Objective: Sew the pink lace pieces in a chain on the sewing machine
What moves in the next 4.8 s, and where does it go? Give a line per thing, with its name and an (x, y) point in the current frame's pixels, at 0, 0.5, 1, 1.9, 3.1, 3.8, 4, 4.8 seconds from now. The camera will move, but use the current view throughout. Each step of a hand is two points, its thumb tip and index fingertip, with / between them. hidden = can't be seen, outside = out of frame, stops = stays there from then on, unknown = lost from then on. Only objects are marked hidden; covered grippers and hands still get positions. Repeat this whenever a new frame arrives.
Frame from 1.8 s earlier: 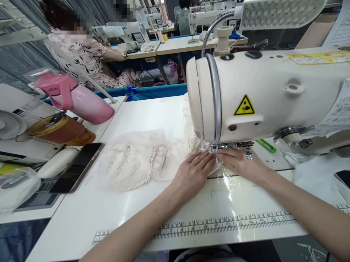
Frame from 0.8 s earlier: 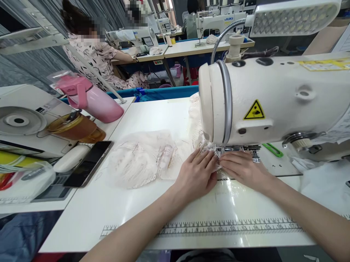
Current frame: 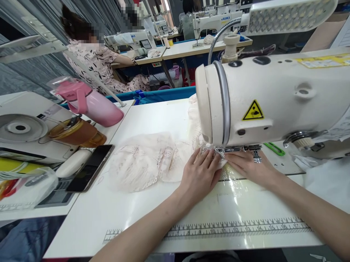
pale pink lace piece: (210, 151) (208, 151) (206, 148) (206, 146) (206, 147) (204, 145) (205, 144) (212, 158)
pale pink lace piece: (177, 161) (177, 161) (177, 161) (177, 161) (177, 161) (177, 161) (177, 161) (181, 167)
left hand: (222, 168)/(221, 156) (216, 169)/(220, 164) (214, 168)/(218, 159) (217, 169)/(219, 156) (218, 169)/(220, 157) (217, 167)/(218, 154) (217, 168)/(218, 153) (187, 192)/(193, 179)
right hand: (234, 160)/(222, 160) (230, 163)/(222, 163) (229, 164)/(219, 167) (229, 161)/(220, 162) (227, 163)/(223, 159) (223, 166)/(219, 155) (224, 166)/(220, 154) (235, 161)/(225, 159)

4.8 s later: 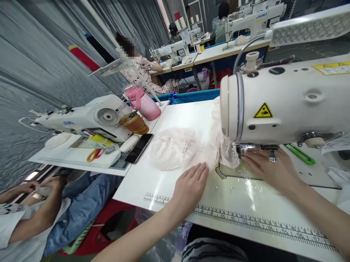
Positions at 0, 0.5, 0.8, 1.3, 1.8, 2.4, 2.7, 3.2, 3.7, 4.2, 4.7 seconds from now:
pale pink lace piece: (228, 151) (215, 134) stops
pale pink lace piece: (201, 156) (213, 191) (225, 189) (230, 184) (231, 185) (233, 186) (230, 179) (230, 174) (229, 168) (230, 166) (228, 162)
left hand: (204, 177)/(210, 168) (194, 179)/(193, 187) (221, 162)/(223, 164) (223, 165)/(232, 152) (223, 168)/(229, 156) (232, 160)/(236, 156) (230, 176)/(242, 161) (229, 168)/(240, 156) (230, 165)/(239, 154) (227, 164)/(238, 152) (230, 189)/(233, 182)
right hand: (251, 158)/(242, 156) (236, 174)/(223, 169) (252, 154)/(240, 152) (246, 164)/(235, 156) (244, 164)/(239, 154) (248, 159)/(243, 156) (250, 157)/(242, 158) (251, 156)/(240, 155) (248, 157)/(238, 153) (253, 156)/(241, 154) (256, 162)/(240, 163)

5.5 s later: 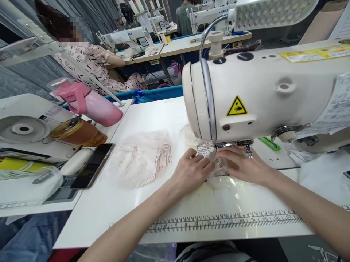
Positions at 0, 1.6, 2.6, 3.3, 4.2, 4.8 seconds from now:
left hand: (204, 161)/(210, 165) (212, 165)/(220, 153) (205, 166)/(215, 154) (212, 168)/(215, 154) (210, 164)/(217, 159) (207, 164)/(211, 162)

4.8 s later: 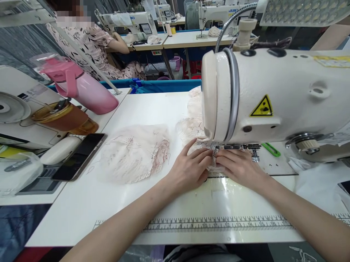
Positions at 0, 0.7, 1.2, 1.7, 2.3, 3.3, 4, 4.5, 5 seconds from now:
pale pink lace piece: (212, 156) (207, 156) (206, 156) (208, 158) (210, 158) (211, 158) (208, 152) (207, 149) (205, 147)
left hand: (208, 165)/(212, 163) (212, 170)/(203, 177) (211, 172)/(205, 179) (208, 175)/(218, 157) (209, 174)/(219, 156) (212, 173)/(220, 157) (209, 164)/(212, 159) (208, 163)/(213, 156) (214, 165)/(219, 155)
right hand: (223, 162)/(217, 161) (219, 175)/(216, 175) unknown

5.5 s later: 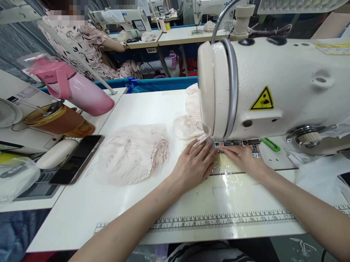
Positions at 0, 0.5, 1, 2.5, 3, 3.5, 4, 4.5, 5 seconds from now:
pale pink lace piece: hidden hidden hidden (134, 152) (129, 162) (116, 186) (221, 189) (211, 178) (212, 177)
left hand: (214, 162)/(217, 150) (214, 162)/(216, 149) (215, 162)/(216, 149) (151, 162)/(148, 163) (126, 158)/(125, 162) (81, 156)/(58, 158) (225, 169)/(225, 159) (221, 167)/(222, 152) (221, 167)/(222, 152)
right hand: (228, 149)/(219, 150) (222, 156)/(218, 150) (222, 156)/(218, 151) unknown

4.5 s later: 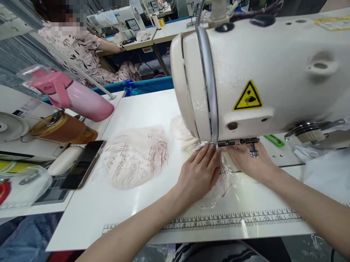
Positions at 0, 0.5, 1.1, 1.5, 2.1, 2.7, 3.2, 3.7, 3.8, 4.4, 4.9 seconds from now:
pale pink lace piece: (211, 178) (211, 177) (209, 176) (210, 173) (214, 168) (211, 164) (212, 161) (209, 161) (208, 160) (206, 155) (207, 154)
left hand: (220, 167)/(221, 151) (220, 167)/(220, 151) (221, 166)/(222, 152) (226, 220)/(218, 200) (214, 171)/(220, 174) (212, 179)/(221, 170) (212, 174)/(221, 165) (212, 174)/(217, 167) (208, 172)/(214, 165) (202, 166)/(212, 159) (211, 165)/(216, 151)
right hand: (226, 148)/(216, 145) (225, 150)/(215, 146) (233, 152)/(222, 151) (236, 166)/(234, 173) (229, 174)/(224, 166) (225, 172)/(220, 171) (226, 166)/(220, 166) (223, 168)/(217, 168) (221, 169)/(215, 169) (220, 164)/(214, 164) (223, 158)/(216, 159)

